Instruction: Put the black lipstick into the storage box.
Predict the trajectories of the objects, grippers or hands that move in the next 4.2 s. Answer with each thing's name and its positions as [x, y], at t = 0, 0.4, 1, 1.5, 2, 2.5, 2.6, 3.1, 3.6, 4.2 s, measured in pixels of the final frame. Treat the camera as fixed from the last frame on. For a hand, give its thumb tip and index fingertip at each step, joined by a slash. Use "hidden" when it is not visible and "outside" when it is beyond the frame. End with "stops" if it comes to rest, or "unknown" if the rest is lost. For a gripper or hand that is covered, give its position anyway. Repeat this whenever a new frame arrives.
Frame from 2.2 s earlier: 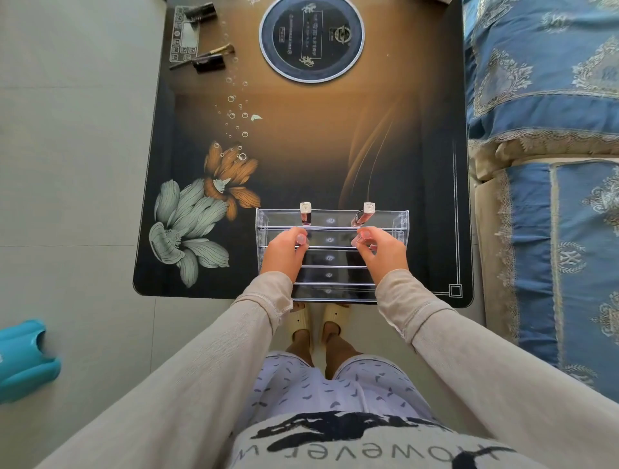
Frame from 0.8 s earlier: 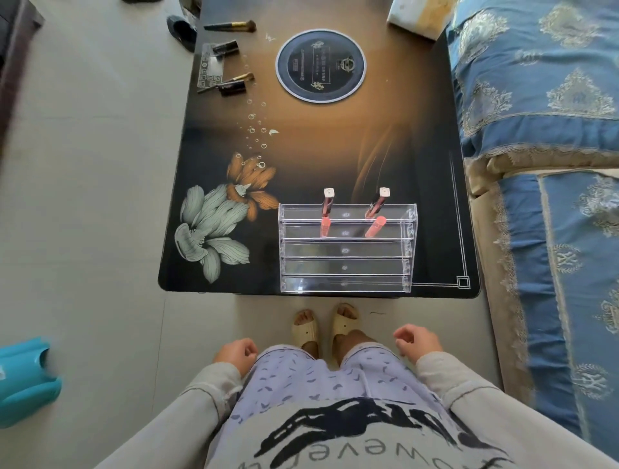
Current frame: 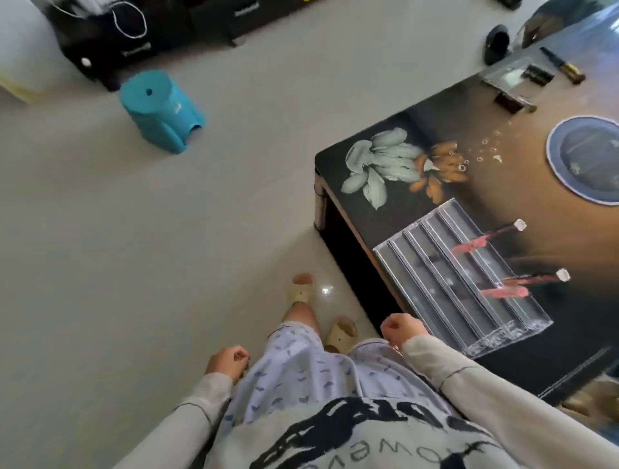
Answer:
left hand: [244, 358]/[250, 362] [211, 351]/[216, 355] [141, 211]/[143, 210] [167, 170]/[166, 164] [212, 75]/[213, 67] outside outside outside outside outside
right hand: [387, 329]/[379, 331] [334, 288]/[332, 291] [284, 247]/[287, 247] [286, 139]/[282, 143] [310, 102]/[308, 108] [323, 88]/[321, 92] [330, 84]/[328, 88] [416, 44]/[413, 49] [447, 37]/[443, 40] [419, 31]/[416, 38]

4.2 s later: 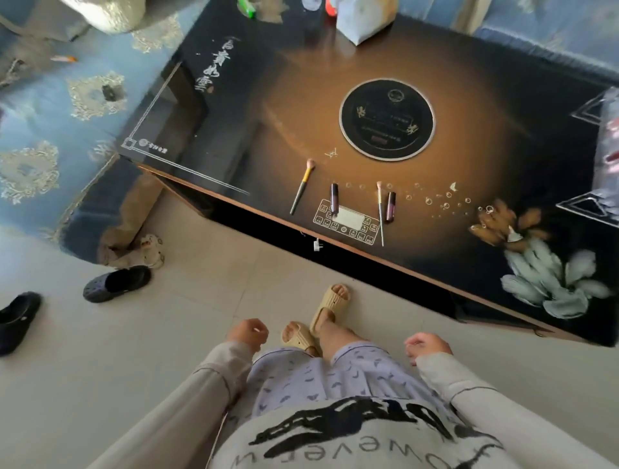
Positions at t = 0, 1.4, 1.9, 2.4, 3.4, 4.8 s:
black lipstick: [335, 199] [334, 193] [291, 241] [291, 238] [479, 355] outside
black lipstick: [391, 206] [392, 206] [393, 277] [400, 330] outside outside
left hand: [259, 334]/[267, 338] [335, 197]/[326, 195] [295, 241]/[289, 239] [291, 245]/[288, 242] [476, 360]/[467, 342] outside
right hand: [412, 348]/[405, 348] [389, 203]/[396, 206] [388, 268]/[395, 269] [393, 332]/[400, 333] outside outside

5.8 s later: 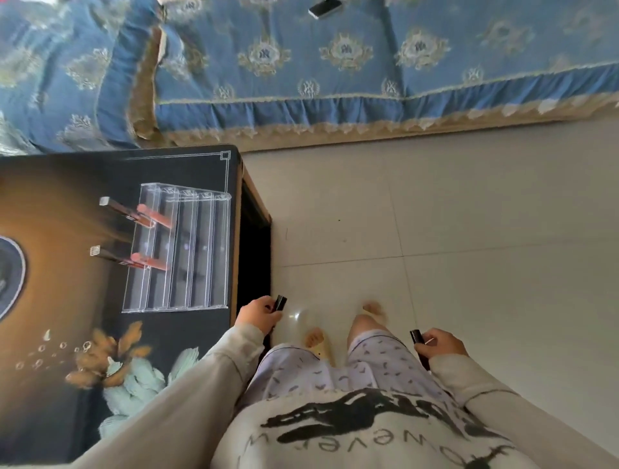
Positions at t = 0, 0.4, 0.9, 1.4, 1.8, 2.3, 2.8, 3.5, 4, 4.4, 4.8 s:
black lipstick: [278, 307] [276, 309] [297, 316] [242, 291] [227, 299] [166, 269] [168, 262] stops
black lipstick: [420, 348] [392, 239] [346, 203] [299, 186] [262, 191] [169, 200] [172, 211] [176, 215] stops
left hand: [279, 312]/[274, 308] [279, 310]/[273, 310] [300, 316]/[296, 318] [244, 289]/[240, 293] [227, 296]/[225, 301] [170, 265]/[165, 271] [172, 255]/[163, 261] [176, 254]/[169, 259] [175, 260]/[161, 268] [232, 303]/[236, 304] [243, 320]/[246, 317]
right hand: [417, 348]/[421, 345] [388, 238]/[389, 235] [342, 204]/[340, 201] [296, 189]/[297, 186] [260, 194]/[257, 192] [173, 205]/[169, 202] [179, 214]/[171, 214] [180, 218]/[171, 219] [184, 214]/[169, 213] [240, 191]/[238, 195] [248, 193]/[244, 194]

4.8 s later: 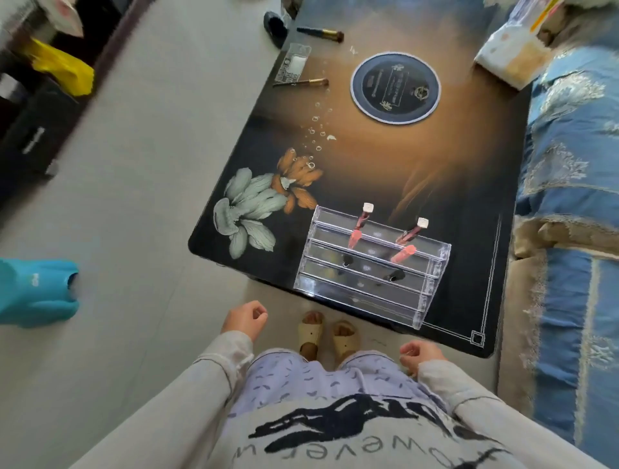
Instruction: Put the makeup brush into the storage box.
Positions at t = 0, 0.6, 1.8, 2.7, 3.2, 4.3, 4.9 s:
left hand: [260, 315]/[265, 318] outside [57, 410]/[50, 406] [9, 206]/[18, 210] [43, 124]/[38, 117] outside [222, 5]/[220, 11]
right hand: [403, 364]/[400, 362] [332, 341]/[324, 347] [183, 299]/[185, 301] [139, 204]/[141, 205] [150, 178]/[153, 181] [195, 82]/[196, 85] [205, 79]/[208, 84]

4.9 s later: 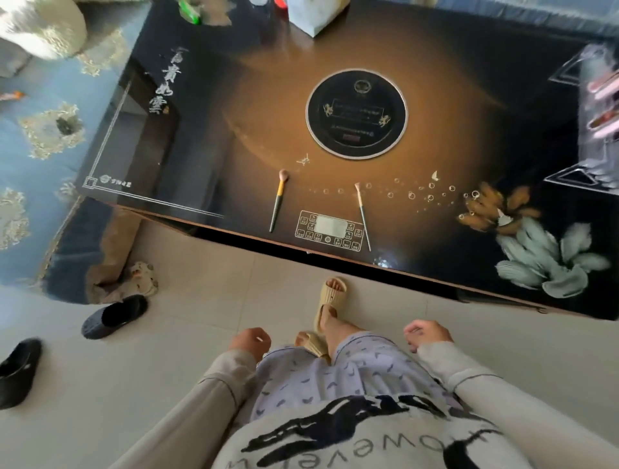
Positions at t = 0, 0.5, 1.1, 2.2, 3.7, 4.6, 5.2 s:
thick makeup brush: [279, 200] [279, 200] [280, 192] [283, 251] outside outside outside
thin makeup brush: [363, 217] [363, 217] [358, 211] [399, 379] outside outside outside
left hand: [264, 341]/[273, 344] [272, 239]/[269, 233] [277, 199]/[272, 196] [277, 258]/[278, 258] outside outside outside
right hand: [409, 338]/[403, 335] [379, 243]/[376, 246] [358, 208]/[362, 210] [392, 378]/[402, 382] outside outside outside

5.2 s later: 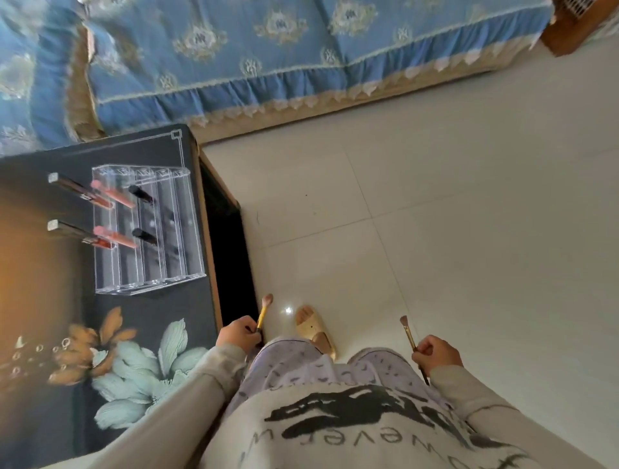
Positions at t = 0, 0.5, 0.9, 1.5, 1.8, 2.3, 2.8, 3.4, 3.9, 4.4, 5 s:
thick makeup brush: [260, 323] [248, 265] [267, 285] [238, 270] [197, 254] [206, 256] [165, 219] stops
thin makeup brush: [416, 352] [387, 245] [333, 175] [279, 155] [249, 146] [209, 145] [211, 127] [208, 133] [194, 145] [181, 202] [182, 209]
left hand: [254, 335]/[257, 332] [246, 274]/[246, 270] [272, 289]/[272, 288] [242, 270]/[242, 269] [201, 255]/[201, 254] [198, 256]/[201, 257] [158, 222]/[153, 221] [170, 223]/[160, 225] [173, 228]/[159, 230] [237, 256]/[242, 256] [241, 256]/[244, 257]
right hand: [413, 357]/[417, 354] [382, 243]/[384, 242] [335, 180]/[335, 174] [282, 158]/[279, 152] [256, 148]/[250, 141] [215, 148]/[204, 140] [215, 130]/[204, 124] [211, 136]/[201, 131] [195, 150]/[189, 145] [182, 203]/[180, 201] [172, 216]/[184, 219]

